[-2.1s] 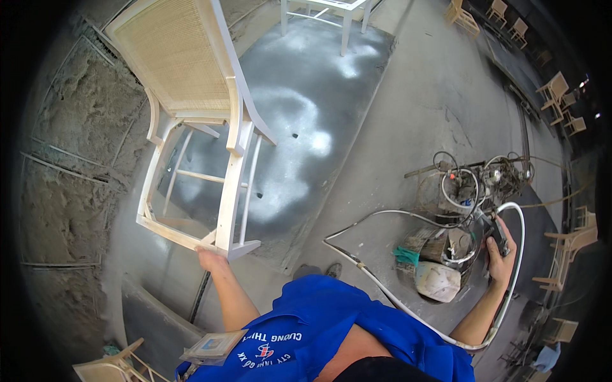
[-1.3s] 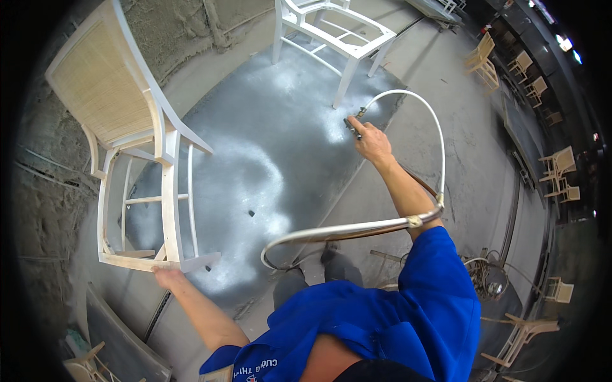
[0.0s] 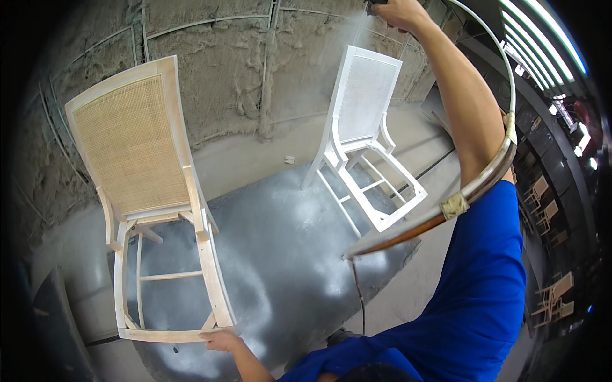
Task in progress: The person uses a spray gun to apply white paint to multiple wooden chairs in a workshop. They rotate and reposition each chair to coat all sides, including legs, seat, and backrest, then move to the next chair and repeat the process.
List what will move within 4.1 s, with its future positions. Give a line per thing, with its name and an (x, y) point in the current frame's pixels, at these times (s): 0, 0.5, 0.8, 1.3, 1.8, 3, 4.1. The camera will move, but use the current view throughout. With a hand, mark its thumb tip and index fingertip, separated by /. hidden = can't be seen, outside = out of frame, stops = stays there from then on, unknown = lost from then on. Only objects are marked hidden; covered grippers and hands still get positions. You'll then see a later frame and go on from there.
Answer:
wooden cane-back chair: (156, 215) (151, 219) (152, 222) (156, 218) (154, 220) (146, 227) (148, 223)
metal spray gun: (375, 6) (437, 26) (479, 87) (286, 282) (185, 107) (87, 256) (131, 300)
white and brown spray hoses: (454, 205) (447, 153) (495, 215) (386, 381) (392, 343) outside (315, 376)
left hand: (197, 334)/(212, 338) (186, 335)/(200, 337) (208, 321)/(212, 325) (204, 321)/(189, 317) (188, 322)/(181, 316) (194, 319)/(191, 314) (188, 324)/(186, 317)
right hand: (371, 9)/(366, 2) (434, 27)/(436, 34) (475, 80)/(473, 71) (297, 285)/(273, 273) (194, 125)/(165, 94) (91, 252)/(71, 251) (136, 304)/(120, 298)

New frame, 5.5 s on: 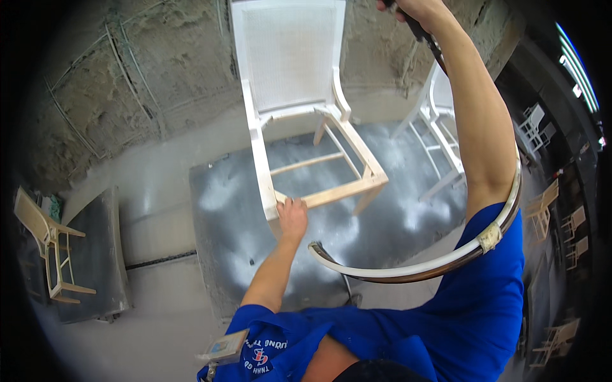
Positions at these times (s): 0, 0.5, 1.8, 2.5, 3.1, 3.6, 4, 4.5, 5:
wooden cane-back chair: (296, 115) (322, 120) (293, 125) (280, 107) (266, 98) (307, 103) (345, 114) (366, 116) (377, 118)
metal spray gun: (402, 11) (409, 110) (324, 178) (314, 191) (331, 158) (351, 184) (359, 179) (366, 184) (369, 185)
white and brown spray hoses: (489, 238) (464, 263) (337, 280) (318, 286) (315, 253) (321, 273) (357, 282) (400, 288) (404, 291)
left hand: (302, 209)/(303, 205) (297, 212)/(293, 201) (262, 78)/(255, 65) (252, 52)/(249, 41) (253, 41)/(253, 29) (249, 53)/(250, 47) (267, 76)/(262, 70) (268, 88)/(270, 83) (270, 89)/(274, 85)
right hand: outside (403, 120)/(398, 101) (322, 181)/(324, 171) (309, 189)/(311, 181) (328, 161)/(334, 152) (348, 184)/(354, 180) (356, 180)/(362, 173) (361, 186)/(368, 168) (365, 187)/(366, 173)

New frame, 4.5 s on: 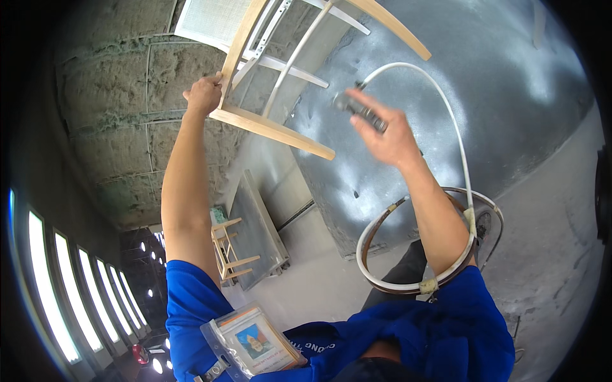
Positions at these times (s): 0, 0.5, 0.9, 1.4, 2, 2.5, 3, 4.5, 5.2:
wooden cane-back chair: (263, 43) (262, 41) (268, 41) (272, 35) (272, 31) (280, 17) (285, 9) outside outside
metal spray gun: (360, 110) (373, 105) (322, 71) (306, 67) (311, 54) (386, 100) (480, 195) hidden hidden
white and brown spray hoses: (428, 286) (453, 282) (410, 223) (385, 221) (379, 234) (378, 287) (386, 332) hidden hidden
left hand: (218, 87)/(221, 75) (214, 91)/(222, 76) (204, 87)/(214, 70) (215, 82)/(217, 62) (242, 75)/(244, 62) (275, 75)/(273, 63) (273, 65)/(267, 50) unknown
right hand: (353, 118)/(346, 87) (362, 115)/(360, 89) (316, 74)/(316, 57) (305, 77)/(299, 57) (302, 62)/(307, 40) (373, 103)/(399, 88) (468, 199)/(492, 189) unknown

